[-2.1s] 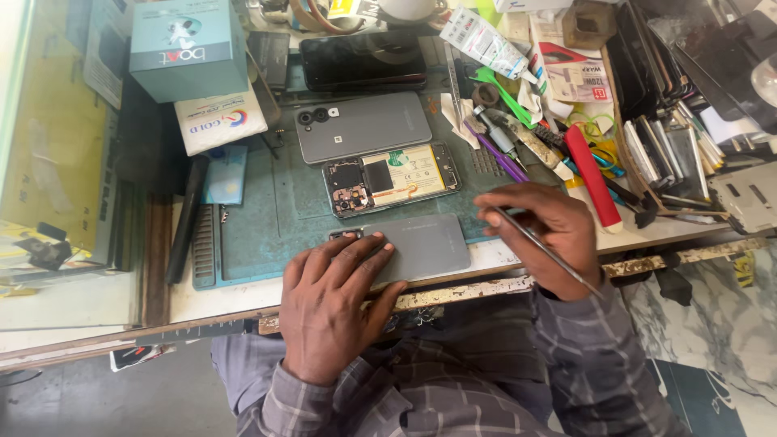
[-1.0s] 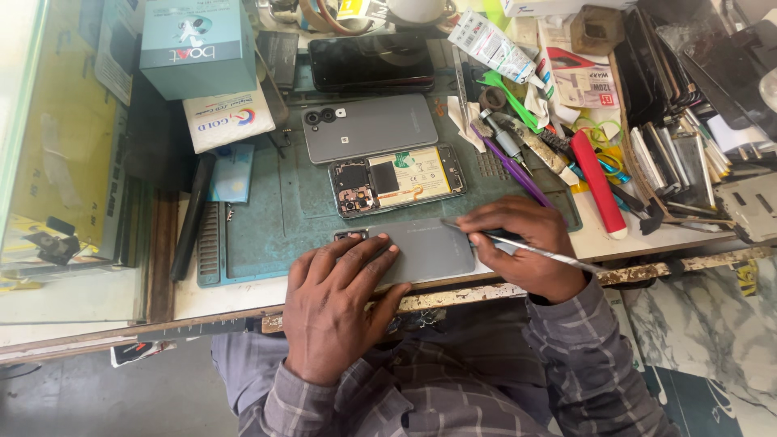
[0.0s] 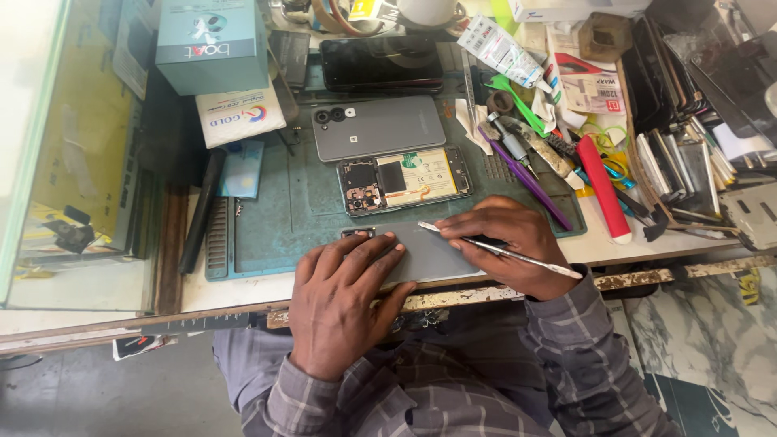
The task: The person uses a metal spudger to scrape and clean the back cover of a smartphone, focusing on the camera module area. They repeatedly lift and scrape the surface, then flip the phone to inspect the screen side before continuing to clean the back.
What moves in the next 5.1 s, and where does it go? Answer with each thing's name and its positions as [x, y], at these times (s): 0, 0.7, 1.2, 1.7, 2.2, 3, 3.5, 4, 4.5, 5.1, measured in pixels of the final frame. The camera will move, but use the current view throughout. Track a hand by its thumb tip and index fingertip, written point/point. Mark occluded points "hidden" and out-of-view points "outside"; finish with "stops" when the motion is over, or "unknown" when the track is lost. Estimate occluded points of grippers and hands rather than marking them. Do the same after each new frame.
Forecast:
metal spudger: [500, 250] [504, 253] [501, 254] [501, 255] [511, 261] [515, 260] [516, 259] [513, 265] [536, 244] [501, 260]
left hand: [411, 286]/[397, 248] [412, 286]/[397, 248] [412, 287]/[397, 248] [412, 286]/[397, 247] [411, 286]/[396, 247] [411, 287]/[396, 249] [412, 287]/[397, 248] [411, 287]/[396, 248] [410, 286]/[395, 247] [415, 292]/[361, 256]
right hand: [459, 244]/[448, 231] [456, 248]/[450, 237] [455, 248]/[447, 237] [458, 249]/[451, 237] [464, 249]/[463, 238] [470, 249]/[470, 237] [465, 249]/[465, 240] [460, 258]/[465, 247] [488, 230]/[485, 220] [457, 292]/[461, 261]

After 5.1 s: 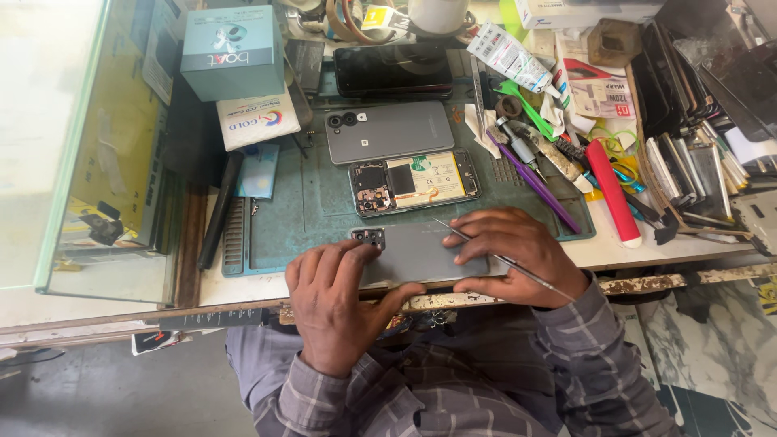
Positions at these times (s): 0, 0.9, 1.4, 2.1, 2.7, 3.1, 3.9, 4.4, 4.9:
metal spudger: [507, 260] [551, 243] [554, 246] [550, 240] [548, 251] [547, 250] [549, 248] [543, 239] [522, 258]
phone back cover, light blue outside and gray inside: [420, 252] [447, 232] [447, 233] [448, 231] [445, 247] [443, 246] [444, 245] [442, 231] [435, 246]
left hand: [422, 289]/[370, 253] [380, 259]/[366, 219] [382, 262]/[369, 224] [379, 263]/[364, 220] [379, 252]/[375, 259] [365, 256]/[368, 251] [370, 255]/[369, 252] [400, 267]/[362, 222] [415, 289]/[371, 251]
right hand: [464, 291]/[468, 260] [500, 224]/[502, 204] [499, 221]/[506, 200] [501, 220]/[507, 203] [496, 231]/[503, 213] [496, 232]/[503, 212] [501, 230]/[507, 211] [506, 229]/[516, 223] [488, 238]/[482, 226]

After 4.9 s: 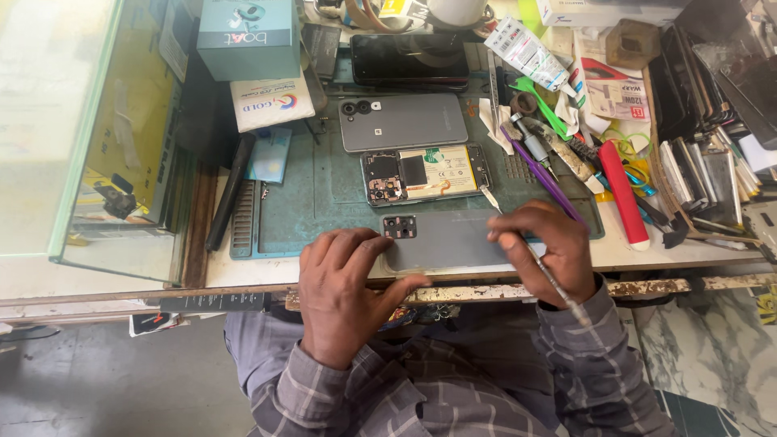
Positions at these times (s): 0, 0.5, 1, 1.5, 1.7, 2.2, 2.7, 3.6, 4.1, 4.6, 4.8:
metal spudger: [535, 257] [511, 225] [503, 235] [505, 232] [500, 233] [509, 231] [510, 254] [494, 264] [503, 253] stops
phone back cover, light blue outside and gray inside: [448, 240] [446, 246] [450, 246] [449, 246] [448, 247] [451, 242] [452, 256] [441, 257] stops
left hand: [426, 283]/[383, 242] [425, 279]/[392, 231] [430, 279]/[400, 232] [430, 278]/[398, 234] [428, 278]/[398, 233] [431, 274]/[395, 227] [430, 283]/[395, 223] [432, 289]/[409, 242] stops
right hand: [502, 236]/[496, 223] [466, 222]/[461, 212] [454, 236]/[451, 222] [453, 229]/[451, 217] [449, 232]/[447, 221] [460, 223]/[454, 212] [464, 247]/[457, 237] [447, 251]/[444, 237] [453, 248]/[449, 234] stops

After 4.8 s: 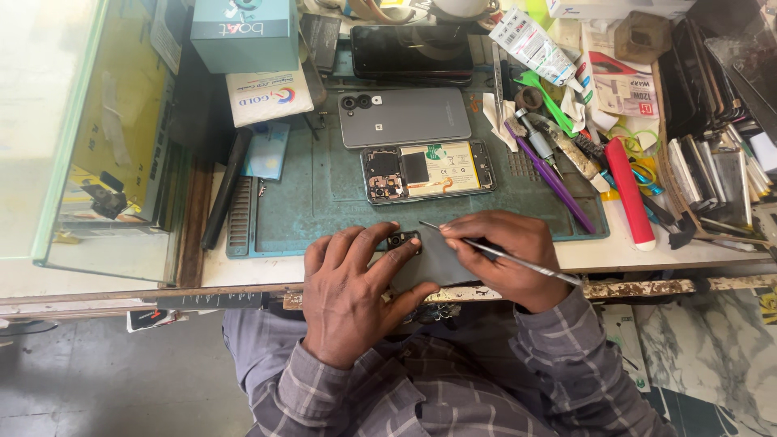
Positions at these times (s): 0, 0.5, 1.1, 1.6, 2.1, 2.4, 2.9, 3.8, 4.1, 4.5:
metal spudger: [501, 254] [507, 254] [503, 255] [507, 254] [497, 250] [500, 249] [500, 250] [470, 256] [504, 241] [533, 223]
phone back cover, light blue outside and gray inside: [444, 256] [444, 256] [443, 256] [444, 257] [445, 257] [448, 257] [452, 257] [448, 261] [448, 257] [457, 267]
left hand: [434, 289]/[412, 241] [434, 290]/[411, 242] [433, 290]/[411, 242] [433, 289]/[411, 242] [434, 288]/[410, 242] [435, 288]/[409, 243] [437, 296]/[402, 252] [437, 295]/[401, 250] [435, 294]/[400, 251] [434, 300]/[399, 256]
right hand: [453, 244]/[451, 229] [455, 246]/[451, 234] [453, 251]/[448, 236] [453, 246]/[447, 233] [448, 240]/[444, 224] [453, 236]/[448, 220] [451, 244]/[451, 232] [430, 260]/[418, 238] [452, 234]/[446, 218] [483, 230]/[462, 206]

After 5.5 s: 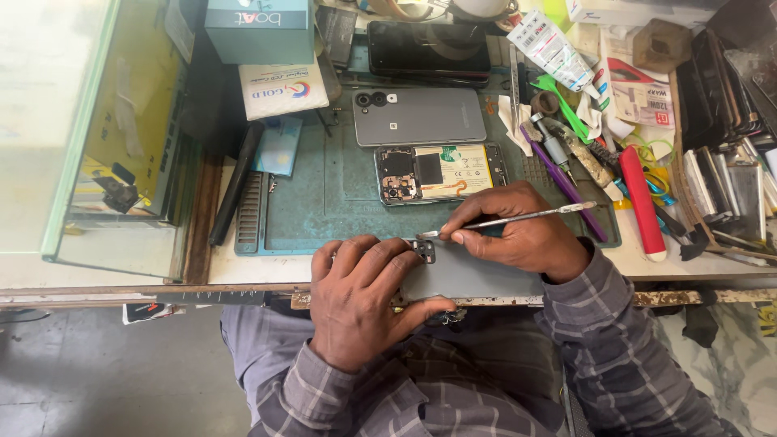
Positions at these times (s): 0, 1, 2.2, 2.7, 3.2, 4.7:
metal spudger: [507, 220] [504, 230] [519, 244] [526, 269] [519, 271] [520, 275]
phone back cover, light blue outside and gray inside: [467, 268] [471, 271] [434, 290] stops
left hand: [450, 307]/[412, 255] [450, 305]/[413, 259] [428, 235]/[427, 227] [429, 228]/[429, 222] stops
right hand: [457, 240]/[449, 233] [460, 228]/[447, 206] [515, 239]/[498, 204] [477, 247]/[476, 237] [469, 249]/[465, 234] [467, 255]/[466, 242]

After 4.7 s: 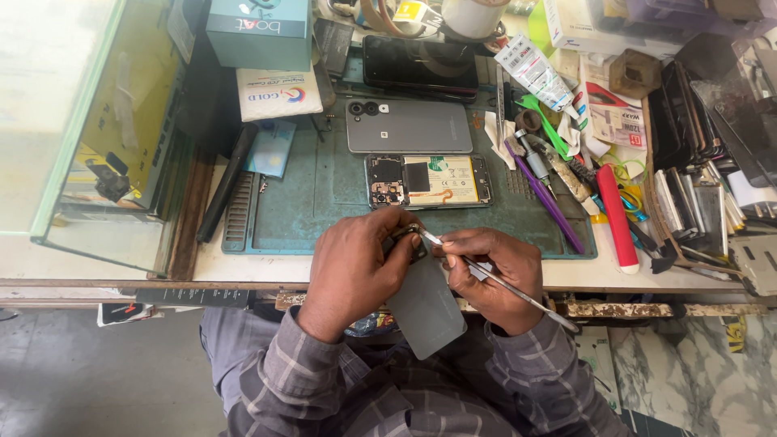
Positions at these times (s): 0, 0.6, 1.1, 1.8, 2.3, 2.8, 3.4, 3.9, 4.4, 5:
metal spudger: [500, 282] [497, 280] [505, 284] [511, 287] [511, 287] [509, 286] [513, 271] [483, 278] [481, 265] [502, 275]
left hand: [414, 239]/[412, 226] [413, 239]/[413, 226] [414, 239]/[412, 228] [417, 236]/[415, 229] [416, 236]/[413, 230] [414, 237]/[412, 230] [419, 238]/[413, 230] [425, 249]/[416, 239] [430, 263]/[422, 249] [420, 251]/[416, 237]
right hand: [449, 261]/[449, 248] [450, 261]/[448, 247] [450, 258]/[456, 251] [452, 259]/[463, 257] [450, 257]/[460, 255] [449, 257]/[456, 252] [468, 243]/[467, 231] [435, 249]/[437, 241] [454, 239]/[460, 240] [477, 243]/[466, 231]

